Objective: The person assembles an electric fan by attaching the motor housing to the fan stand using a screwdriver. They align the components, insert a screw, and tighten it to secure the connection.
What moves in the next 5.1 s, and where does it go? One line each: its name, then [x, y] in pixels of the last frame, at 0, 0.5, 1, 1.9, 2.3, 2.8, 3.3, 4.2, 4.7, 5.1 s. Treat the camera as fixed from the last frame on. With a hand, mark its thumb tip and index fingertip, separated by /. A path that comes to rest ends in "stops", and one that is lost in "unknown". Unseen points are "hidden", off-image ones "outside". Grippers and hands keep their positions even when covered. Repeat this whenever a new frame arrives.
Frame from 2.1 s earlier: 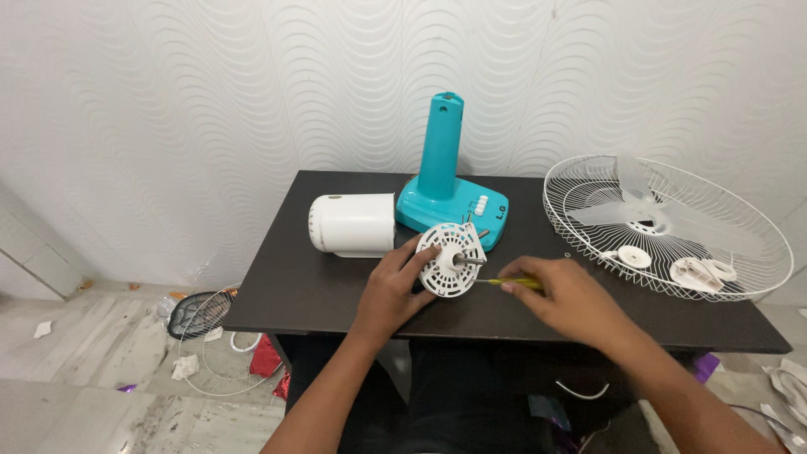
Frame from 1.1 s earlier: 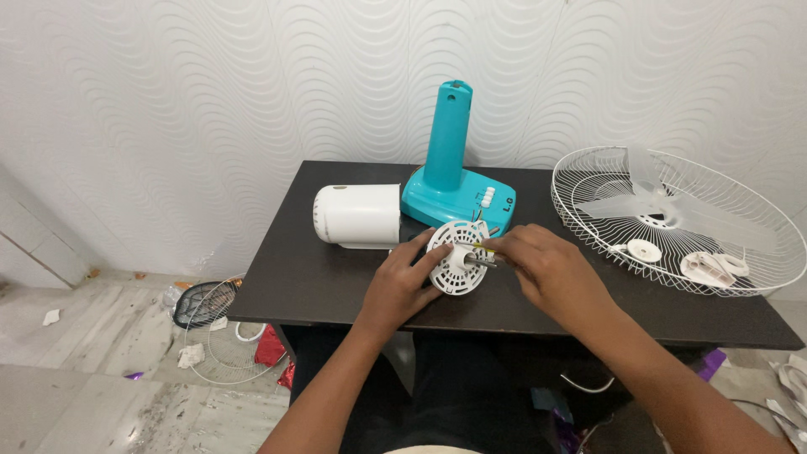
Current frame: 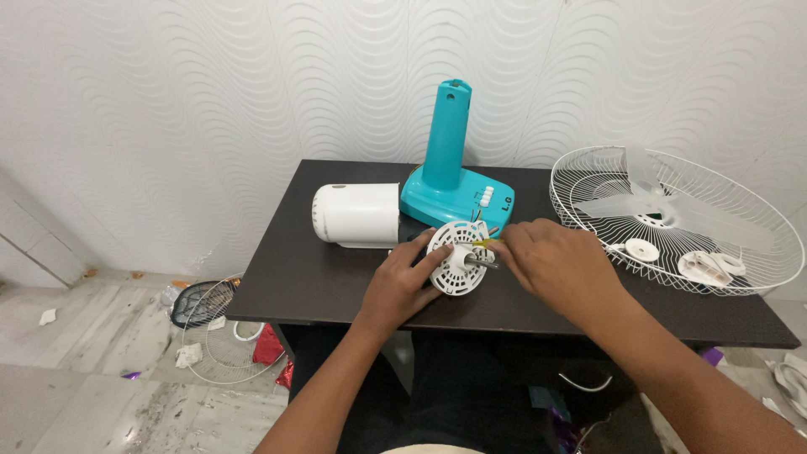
yellow-handled screwdriver: [487, 242] [487, 243] [487, 244] [491, 255] [480, 263] [562, 251] [558, 258] [551, 270] stops
fan motor with white vented plate and shaft: [459, 257] [459, 258] [459, 259] [460, 255] [460, 254] [450, 244] [455, 249] [478, 243] [477, 237] [472, 229]
white cylindrical motor housing: [356, 213] [356, 213] [356, 213] [356, 213] [356, 213] [356, 213] [356, 213] [356, 213] [364, 221] [368, 228]
left hand: [448, 288]/[452, 246] [449, 289]/[453, 247] [449, 289]/[453, 247] [449, 288]/[452, 243] [450, 286]/[451, 242] [443, 277]/[436, 229] [447, 284]/[424, 214] [351, 208]/[300, 169] [363, 238]/[333, 194] [366, 255]/[342, 201]
right hand: [494, 248]/[520, 247] [490, 250]/[523, 249] [489, 249]/[520, 250] [510, 268]/[499, 248] [499, 275]/[483, 257] [560, 258]/[568, 249] [492, 306]/[509, 233] [478, 265]/[486, 211] [478, 250]/[491, 204] [474, 245]/[487, 192]

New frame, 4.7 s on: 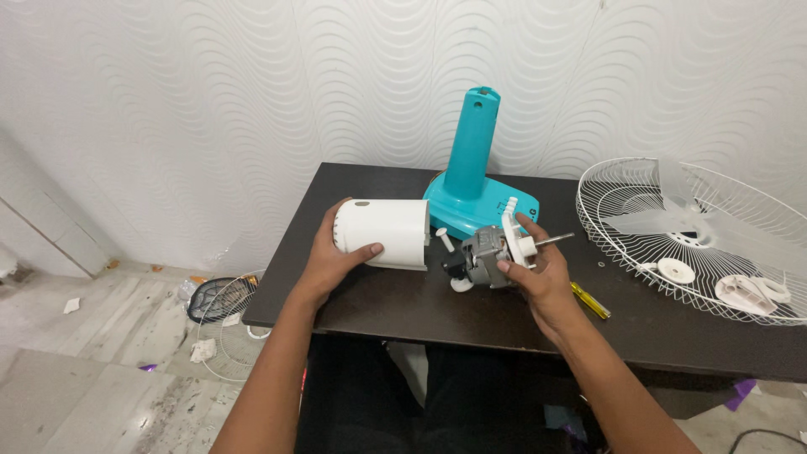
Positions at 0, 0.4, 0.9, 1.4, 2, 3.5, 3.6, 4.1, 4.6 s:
fan motor with white vented plate and shaft: [499, 252] [495, 244] [477, 249] [455, 268] [463, 259] [459, 263] [453, 261] [431, 231] [441, 223]
white cylindrical motor housing: [382, 232] [386, 240] [402, 254] [404, 270] [403, 267] [407, 267] [403, 265] [399, 266] [410, 268]
left hand: [379, 248]/[350, 201] [383, 266]/[359, 209] [407, 300]/[388, 225] [422, 314]/[414, 236] [420, 310]/[403, 239] [425, 301]/[406, 230] [424, 300]/[404, 229] [413, 300]/[399, 234] [399, 293]/[404, 241]
right hand: [500, 266]/[515, 218] [497, 262]/[512, 206] [461, 291]/[484, 201] [435, 328]/[439, 238] [443, 315]/[456, 220] [424, 304]/[454, 223] [416, 304]/[448, 226] [449, 259]/[433, 208] [437, 248]/[446, 205]

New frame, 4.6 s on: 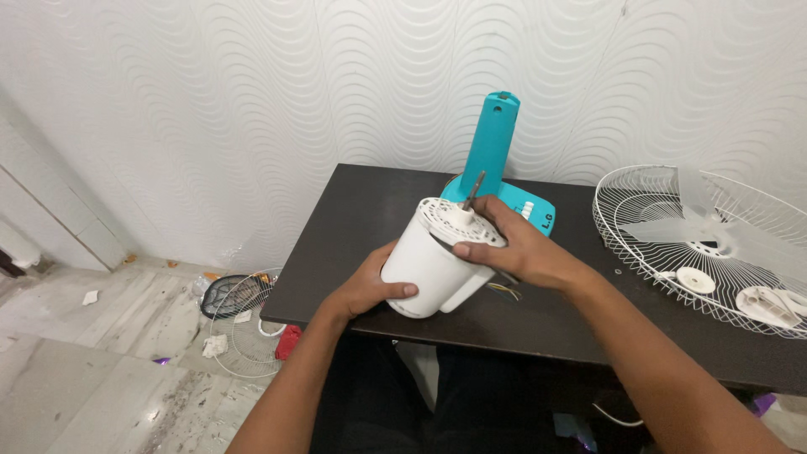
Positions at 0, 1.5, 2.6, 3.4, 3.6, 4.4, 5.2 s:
fan motor with white vented plate and shaft: [460, 224] [489, 279] [495, 262] [509, 259] [510, 259] [458, 204] [456, 221]
white cylindrical motor housing: [429, 267] [429, 264] [438, 257] [456, 264] [456, 265] [423, 243] [421, 252]
left hand: [416, 292]/[421, 242] [417, 296]/[410, 223] [430, 296]/[412, 221] [448, 302]/[433, 229] [453, 302]/[435, 228] [421, 268]/[406, 225] [426, 286]/[409, 221]
right hand: [457, 248]/[465, 207] [477, 327]/[488, 236] [469, 279]/[495, 228] [504, 277]/[514, 223] [503, 273]/[518, 220] [461, 228]/[464, 198] [451, 204]/[440, 188]

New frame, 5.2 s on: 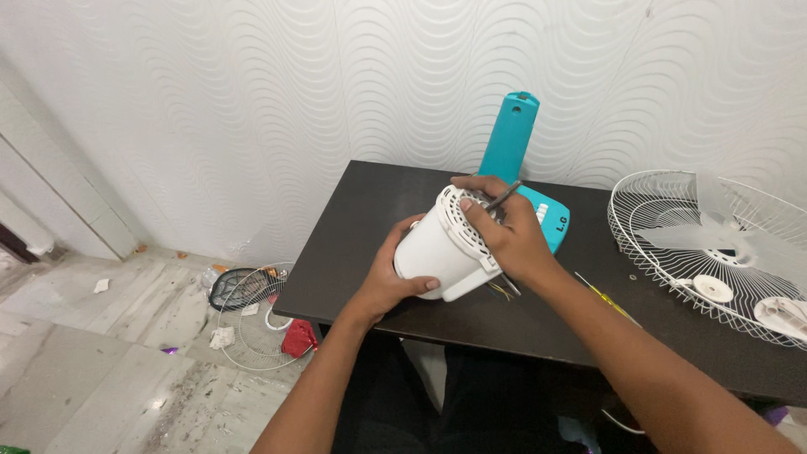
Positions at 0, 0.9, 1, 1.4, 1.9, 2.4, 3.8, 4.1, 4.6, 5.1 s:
fan motor with white vented plate and shaft: [472, 222] [513, 267] [515, 270] [506, 270] [446, 257] [437, 233] [430, 232] [434, 230] [429, 223] [448, 243]
white cylindrical motor housing: [435, 252] [464, 262] [466, 264] [454, 261] [407, 249] [407, 254] [422, 276] stops
left hand: [440, 287]/[423, 221] [454, 294]/[444, 226] [457, 299]/[445, 231] [435, 259]/[424, 248] [378, 229]/[378, 232] [379, 228]/[378, 237] [390, 247]/[402, 234] [392, 247]/[402, 233] [392, 249]/[399, 240] [402, 257]/[414, 237]
right hand: [468, 205]/[457, 189] [532, 252]/[507, 232] [536, 250]/[513, 233] [532, 243]/[504, 231] [423, 310]/[454, 202] [423, 278]/[442, 193] [431, 280]/[416, 216] [427, 276]/[424, 215] [418, 271]/[420, 214] [435, 286]/[441, 220]

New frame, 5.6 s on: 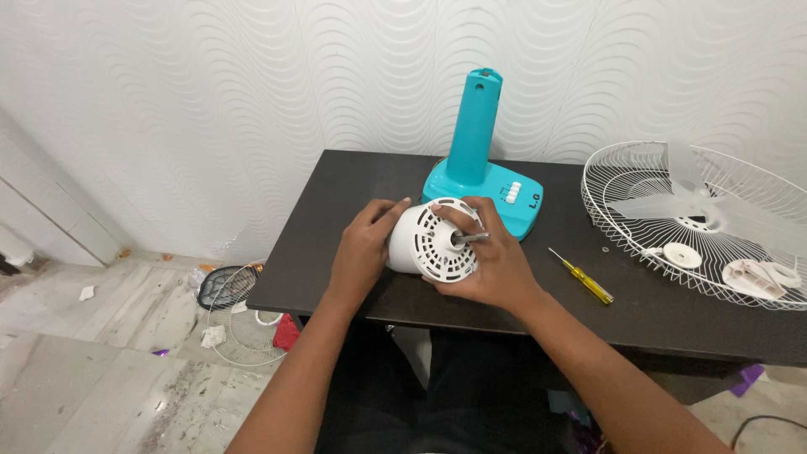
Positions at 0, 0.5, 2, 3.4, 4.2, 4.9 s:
yellow-handled screwdriver: [584, 277] [584, 277] [584, 277] [584, 277] [572, 270] [535, 274]
fan motor with white vented plate and shaft: [448, 240] [441, 231] [442, 214] [416, 207] [420, 207] [447, 227]
left hand: [392, 228]/[407, 198] [396, 226]/[406, 197] [388, 212]/[400, 194] [434, 251]/[384, 192] [437, 250]/[389, 189] [443, 259]/[411, 195]
right hand: [429, 283]/[435, 208] [425, 273]/[428, 198] [423, 262]/[435, 184] [470, 232]/[465, 227] [556, 278]/[576, 272] [465, 274]/[457, 254]

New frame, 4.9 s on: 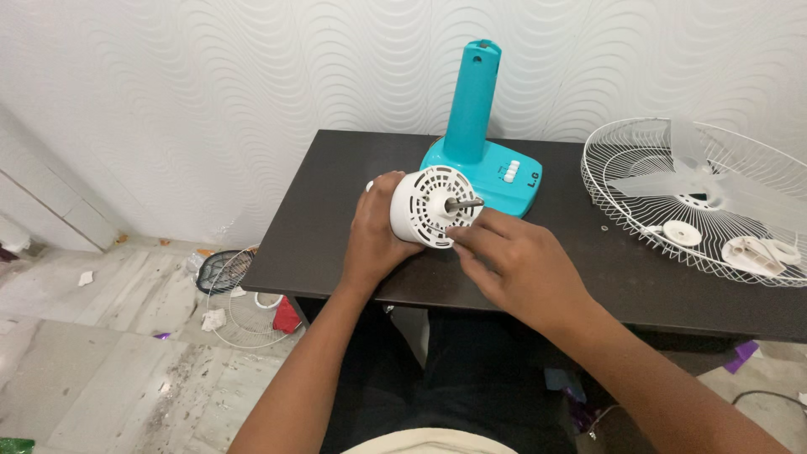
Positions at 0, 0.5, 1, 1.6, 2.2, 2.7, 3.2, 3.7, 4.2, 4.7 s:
yellow-handled screwdriver: [521, 252] [463, 255] [471, 262] [480, 263] [488, 264] [496, 256] [496, 258] [535, 229] hidden hidden
fan motor with white vented plate and shaft: [441, 207] [449, 214] [456, 222] [461, 232] [462, 226] [463, 225] [467, 219] [466, 214] [454, 207] [444, 208]
white cylindrical motor housing: [403, 211] [410, 212] [418, 213] [423, 215] [424, 213] [426, 212] [432, 209] [428, 210] [432, 241] [423, 238]
left hand: [438, 239]/[404, 174] [439, 244]/[410, 177] [434, 247]/[416, 182] [427, 238]/[428, 185] [426, 239]/[428, 183] [426, 239]/[428, 180] [428, 239]/[433, 176] [439, 242]/[432, 175] [467, 255]/[433, 185] [458, 248]/[415, 182]
right hand: [459, 254]/[451, 233] [455, 259]/[449, 239] [463, 268]/[457, 248] [462, 277]/[456, 258] [463, 262]/[461, 250] [472, 259]/[468, 243] [473, 257]/[468, 244] [478, 256]/[502, 192] [475, 249]/[491, 169] [508, 253]/[523, 202]

